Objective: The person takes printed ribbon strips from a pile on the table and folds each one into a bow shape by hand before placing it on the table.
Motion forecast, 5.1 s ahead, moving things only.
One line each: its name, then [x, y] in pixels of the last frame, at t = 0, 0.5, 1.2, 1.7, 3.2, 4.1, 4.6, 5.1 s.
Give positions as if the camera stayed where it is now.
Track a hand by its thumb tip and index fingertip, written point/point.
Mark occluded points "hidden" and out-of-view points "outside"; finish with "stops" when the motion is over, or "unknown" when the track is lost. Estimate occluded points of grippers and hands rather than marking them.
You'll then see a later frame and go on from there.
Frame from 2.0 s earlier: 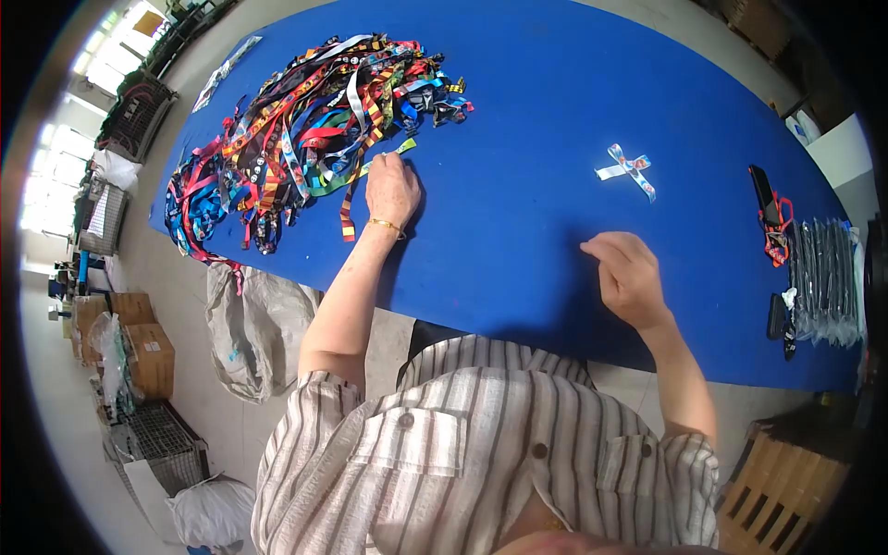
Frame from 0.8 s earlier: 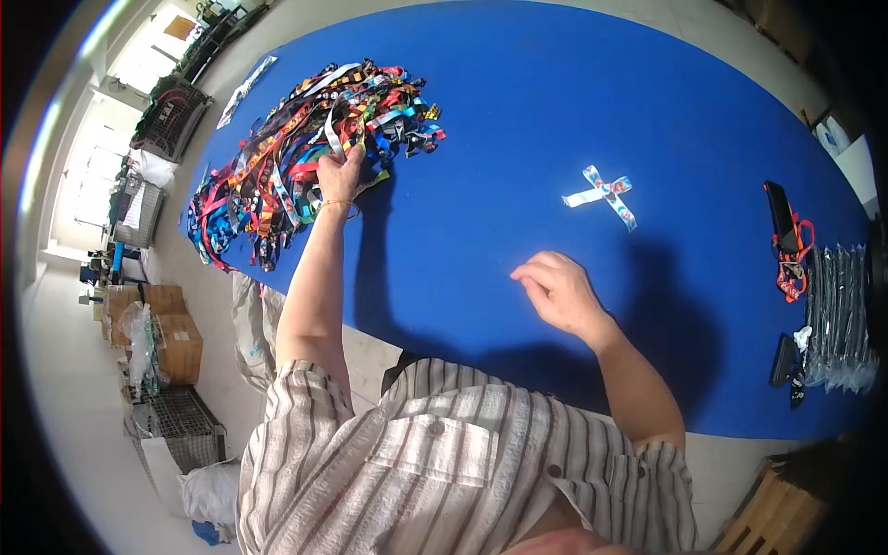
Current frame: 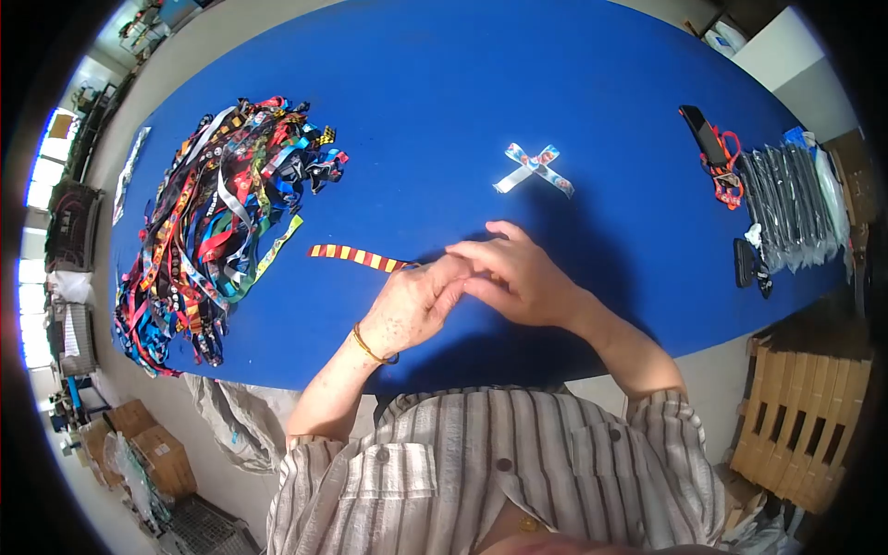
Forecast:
red and yellow striped ribbon: [402, 266] [478, 253] [482, 294] [471, 233] [425, 218] [441, 230] stops
left hand: [465, 284]/[464, 276] [417, 253]/[419, 260] [460, 230]/[475, 204] [452, 213]/[459, 208] [407, 192]/[425, 188] [432, 209]/[449, 220] [449, 216]/[456, 232] [446, 213]/[454, 226]
right hand: [472, 285]/[460, 257] [578, 253]/[577, 249] [477, 222]/[463, 240] [474, 212]/[450, 196] [467, 242]/[462, 221] [465, 224]/[458, 220] [471, 212]/[461, 219] [463, 228]/[459, 250]

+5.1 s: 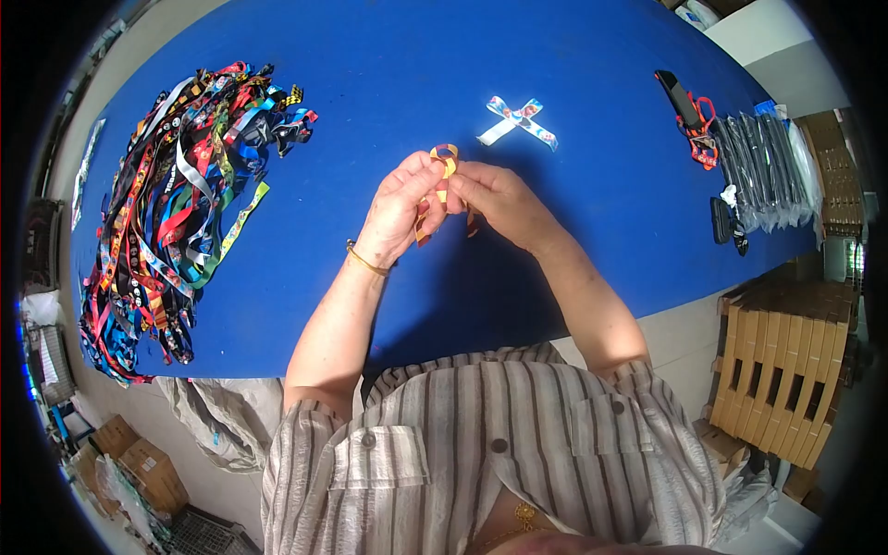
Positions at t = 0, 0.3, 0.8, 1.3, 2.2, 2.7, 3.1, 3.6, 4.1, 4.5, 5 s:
left hand: [436, 161]/[445, 176] [424, 155]/[444, 162] [422, 154]/[442, 158] [416, 153]/[430, 150] [429, 154]/[443, 164] [440, 170]/[444, 163] [448, 169]/[452, 163] [436, 161]/[433, 164] [439, 162]/[432, 172] [437, 168]/[426, 175] [448, 193]/[426, 190]
right hand: [455, 177]/[450, 201] [460, 169]/[446, 177] [451, 185]/[448, 196] [491, 144]/[476, 139] [461, 165]/[457, 161] [454, 170]/[450, 175] [454, 172]/[451, 177] [461, 173]/[459, 177] [451, 157]/[452, 156] [453, 187]/[459, 181] [461, 196]/[463, 180]

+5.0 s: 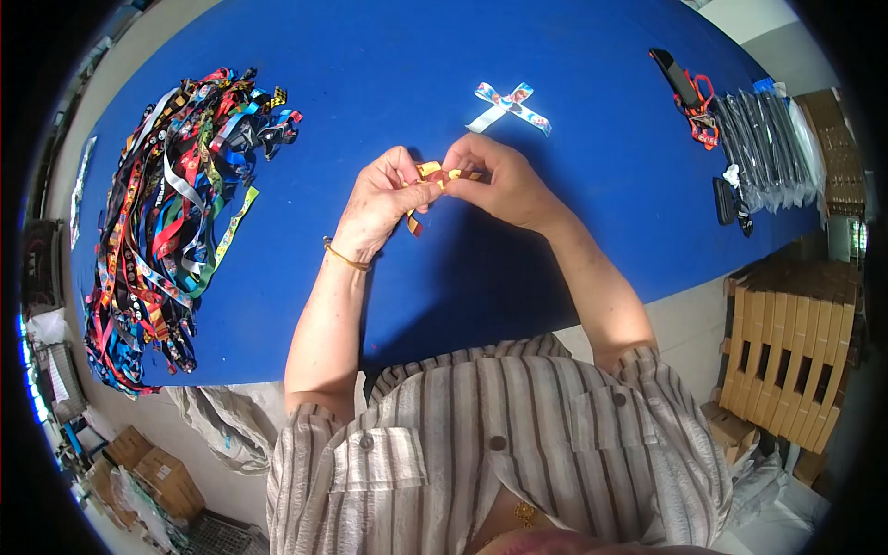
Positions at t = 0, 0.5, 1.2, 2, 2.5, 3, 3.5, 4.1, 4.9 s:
red and yellow striped ribbon: [437, 175] [431, 167] [455, 182] [446, 155] [458, 170] [444, 156] [434, 182] [446, 188] [445, 163]
left hand: [437, 186]/[412, 184] [435, 174]/[419, 180] [444, 186]/[442, 191] [437, 170]/[438, 145] [437, 181]/[464, 182] [418, 159]/[420, 145] [434, 167]/[438, 160] [447, 188]/[449, 188] [425, 163]/[438, 164]
right hand: [450, 188]/[451, 172] [447, 176]/[454, 171] [453, 163]/[453, 178] [471, 147]/[476, 146] [476, 157]/[478, 156] [474, 141]/[471, 149] [457, 165]/[452, 166] [465, 154]/[472, 152] [469, 156]/[463, 155]

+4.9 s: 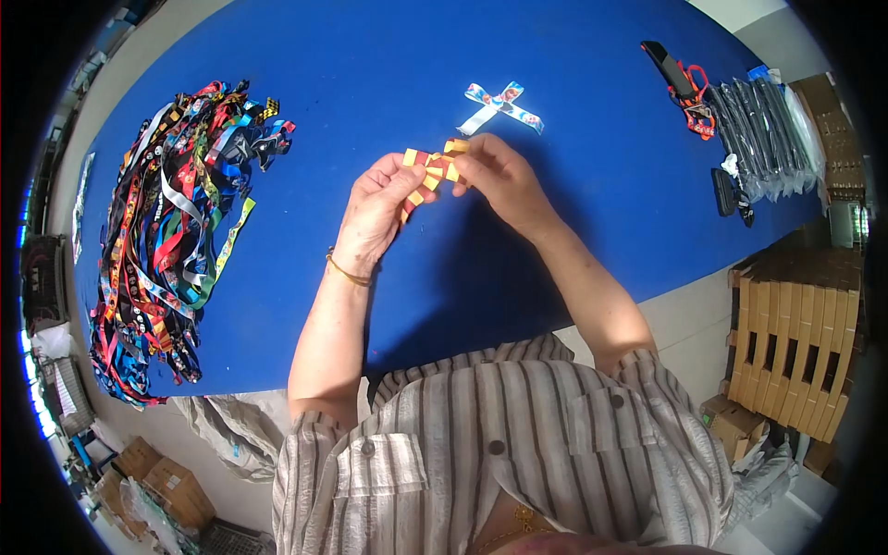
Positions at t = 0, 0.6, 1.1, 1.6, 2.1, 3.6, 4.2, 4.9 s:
red and yellow striped ribbon: [436, 166] [431, 163] [433, 167] [420, 157] [446, 176] [449, 171] [457, 175] [453, 166]
left hand: [415, 167]/[429, 168] [402, 160]/[403, 161] [421, 163]/[414, 161] [423, 166]/[438, 165] [438, 178]/[442, 188] [436, 171]/[443, 167] [447, 184]/[445, 185] [425, 164]/[435, 166]
right hand: [459, 159]/[454, 157] [459, 147]/[450, 149] [451, 163]/[456, 166] [444, 169]/[435, 169] [454, 164]/[455, 166] [459, 167]/[458, 163] [456, 165]/[456, 165] [479, 151]/[463, 142]

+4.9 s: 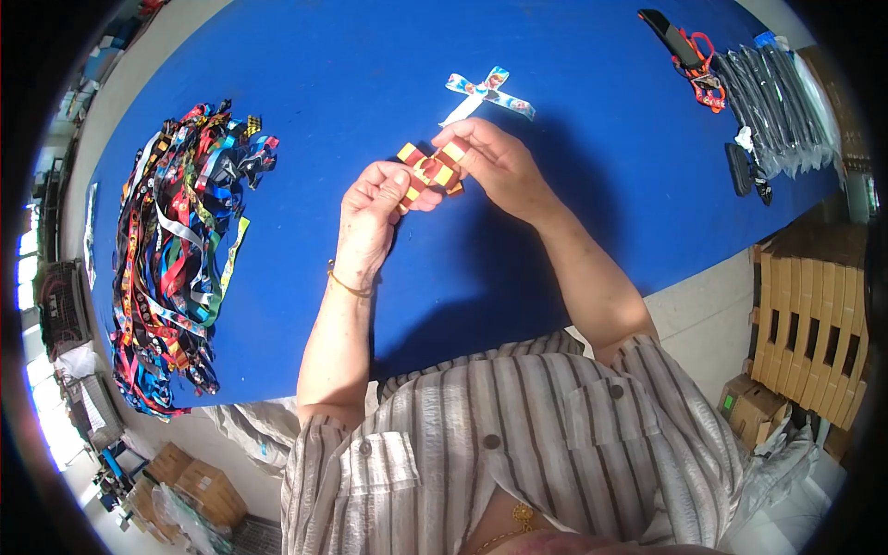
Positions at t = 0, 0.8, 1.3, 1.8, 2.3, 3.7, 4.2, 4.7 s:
red and yellow striped ribbon: [431, 169] [422, 187] [417, 181] [417, 170] [424, 171] [476, 88] stops
left hand: [402, 171]/[413, 171] [401, 165]/[409, 177] [392, 158]/[412, 178] [381, 162]/[411, 170] [385, 163]/[415, 171] [455, 115]/[457, 121] [460, 127]/[456, 100] [469, 139]/[462, 128]
right hand: [457, 150]/[440, 142] [441, 167]/[426, 155] [437, 161]/[423, 169] [445, 153]/[426, 161] [447, 150]/[430, 163] [491, 78]/[497, 90] [486, 86]/[506, 89] [519, 54]/[525, 72]

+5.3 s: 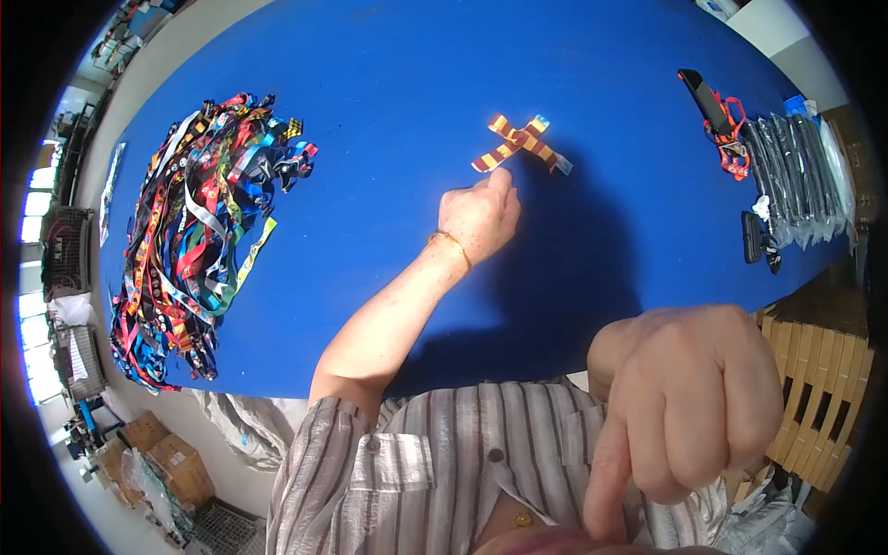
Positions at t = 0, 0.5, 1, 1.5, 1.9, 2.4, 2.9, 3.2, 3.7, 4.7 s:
left hand: [510, 193]/[501, 191] [510, 193]/[504, 187] [509, 193]/[503, 188] [514, 196]/[506, 190] [500, 195]/[499, 163] [501, 198]/[501, 168] [491, 197]/[491, 162] stops
right hand: [759, 489]/[743, 451] [729, 458]/[734, 424] [737, 473]/[738, 444] [750, 462]/[741, 436] [742, 454]/[741, 430] [724, 440]/[733, 412] [710, 400]/[727, 383] [686, 393]/[702, 384] [680, 347]/[701, 348] [724, 366]/[717, 365]

